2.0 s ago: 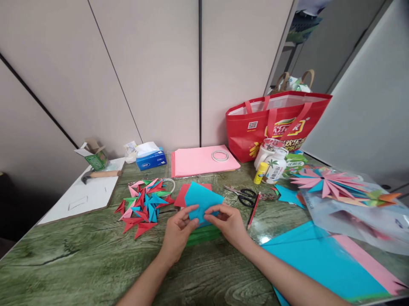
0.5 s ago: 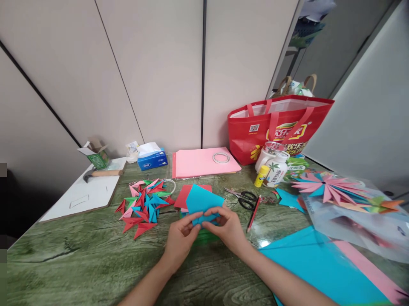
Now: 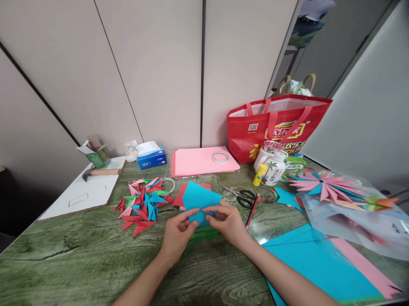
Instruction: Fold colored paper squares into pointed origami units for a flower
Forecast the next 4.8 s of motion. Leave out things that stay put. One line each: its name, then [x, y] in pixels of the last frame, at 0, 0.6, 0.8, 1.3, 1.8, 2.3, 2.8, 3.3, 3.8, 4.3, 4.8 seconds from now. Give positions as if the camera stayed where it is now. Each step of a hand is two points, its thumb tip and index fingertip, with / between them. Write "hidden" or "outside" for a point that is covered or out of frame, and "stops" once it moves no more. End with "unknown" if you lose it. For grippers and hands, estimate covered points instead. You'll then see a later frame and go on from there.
left hand: [200, 222]/[200, 210] [195, 217]/[194, 206] [195, 219]/[198, 210] [190, 212]/[192, 203] [185, 209]/[184, 201] [195, 218]/[194, 202] [200, 222]/[201, 209] [203, 225]/[201, 207] [201, 222]/[200, 208] [202, 223]/[199, 206] [201, 223]/[198, 206]
right hand: [207, 216]/[203, 213] [219, 207]/[210, 205] [221, 199]/[215, 199] [214, 210]/[207, 202] [204, 226]/[195, 217] [201, 222]/[206, 213] [202, 219]/[211, 218] [203, 218]/[207, 217] [203, 216]/[207, 218] [203, 221]/[204, 216] [206, 219]/[206, 215]

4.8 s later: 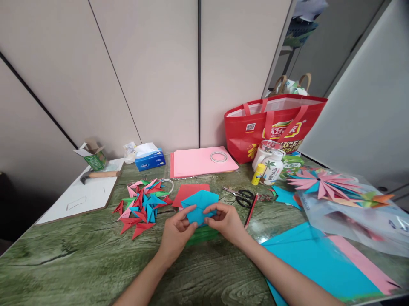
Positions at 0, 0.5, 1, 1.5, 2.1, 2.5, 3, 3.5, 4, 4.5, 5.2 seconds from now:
blue origami paper square: [200, 206] [198, 205] [201, 217] [199, 215] [196, 215] [197, 215] [197, 209] [197, 209] [197, 209] [195, 208] [190, 211]
left hand: [200, 223]/[197, 206] [197, 222]/[194, 205] [192, 219]/[191, 205] [191, 215]/[191, 202] [193, 218]/[191, 203] [196, 221]/[192, 203] [198, 222]/[196, 204] [201, 225]/[196, 203] [201, 225]/[196, 202] [198, 223]/[192, 200] [185, 214]/[187, 203]
right hand: [205, 220]/[204, 216] [208, 214]/[209, 207] [206, 214]/[206, 208] [206, 212]/[201, 211] [203, 227]/[200, 219] [203, 231]/[201, 222] [202, 219]/[208, 217] [203, 218]/[208, 216] [201, 224]/[205, 216] [208, 216]/[206, 210] [266, 173]/[290, 162]

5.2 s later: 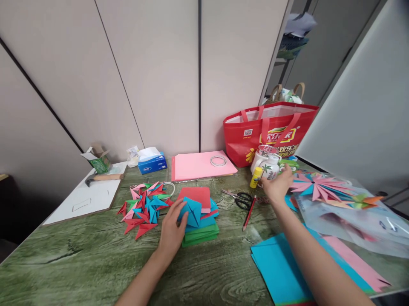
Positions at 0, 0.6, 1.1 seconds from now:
blue origami paper square: [191, 212] [194, 214] [190, 231]
white bottle with palm tree print: [270, 171] [277, 176] outside
small white bottle cap: [274, 158] [286, 165] hidden
left hand: [187, 214]/[188, 204] [189, 220]/[192, 204] [216, 275]/[235, 268]
right hand: [263, 176]/[285, 165] [261, 184]/[287, 170] outside/[203, 254]

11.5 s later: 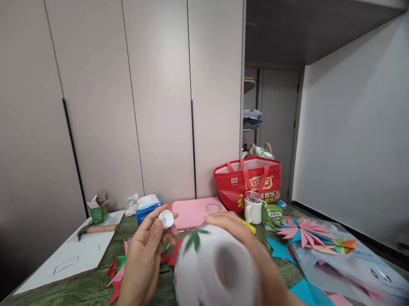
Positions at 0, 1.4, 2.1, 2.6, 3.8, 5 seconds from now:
blue origami paper square: hidden [193, 261] [193, 261] [193, 261] [194, 256] [191, 253]
white bottle with palm tree print: [216, 268] [205, 250] [236, 221] [272, 221] [262, 220] [262, 220]
small white bottle cap: [166, 219] [189, 241] [231, 205] [273, 211] [263, 205] [263, 205]
left hand: [164, 218]/[165, 207] [188, 250]/[187, 245] [190, 245]/[190, 228] [175, 252]/[174, 248] [194, 267]/[185, 245] [192, 275]/[190, 249]
right hand: [198, 282]/[201, 224] [207, 278]/[202, 241] [238, 237]/[241, 216] [261, 224]/[282, 220] [198, 260]/[202, 254] [200, 264]/[197, 253]

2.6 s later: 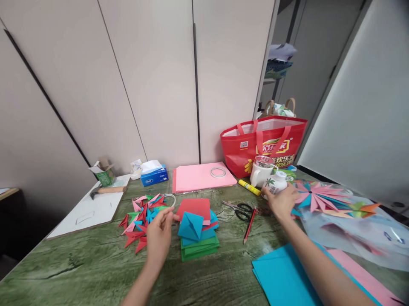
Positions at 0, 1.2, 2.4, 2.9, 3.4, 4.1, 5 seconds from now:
blue origami paper square: [191, 226] [193, 222] [189, 219] [185, 216] [186, 216] [188, 218] [192, 223]
small white bottle cap: [281, 175] [274, 170] stops
left hand: [174, 213]/[174, 210] [194, 227]/[185, 207] [192, 233]/[190, 211] [189, 230]/[190, 215] [189, 230]/[190, 215] [185, 225]/[185, 213] [188, 228]/[189, 215]
right hand: [263, 187]/[286, 182] [198, 219]/[202, 214] [199, 223]/[196, 213] [203, 220]/[199, 215] [201, 223]/[201, 218] [197, 232]/[191, 226] [199, 230]/[193, 216]

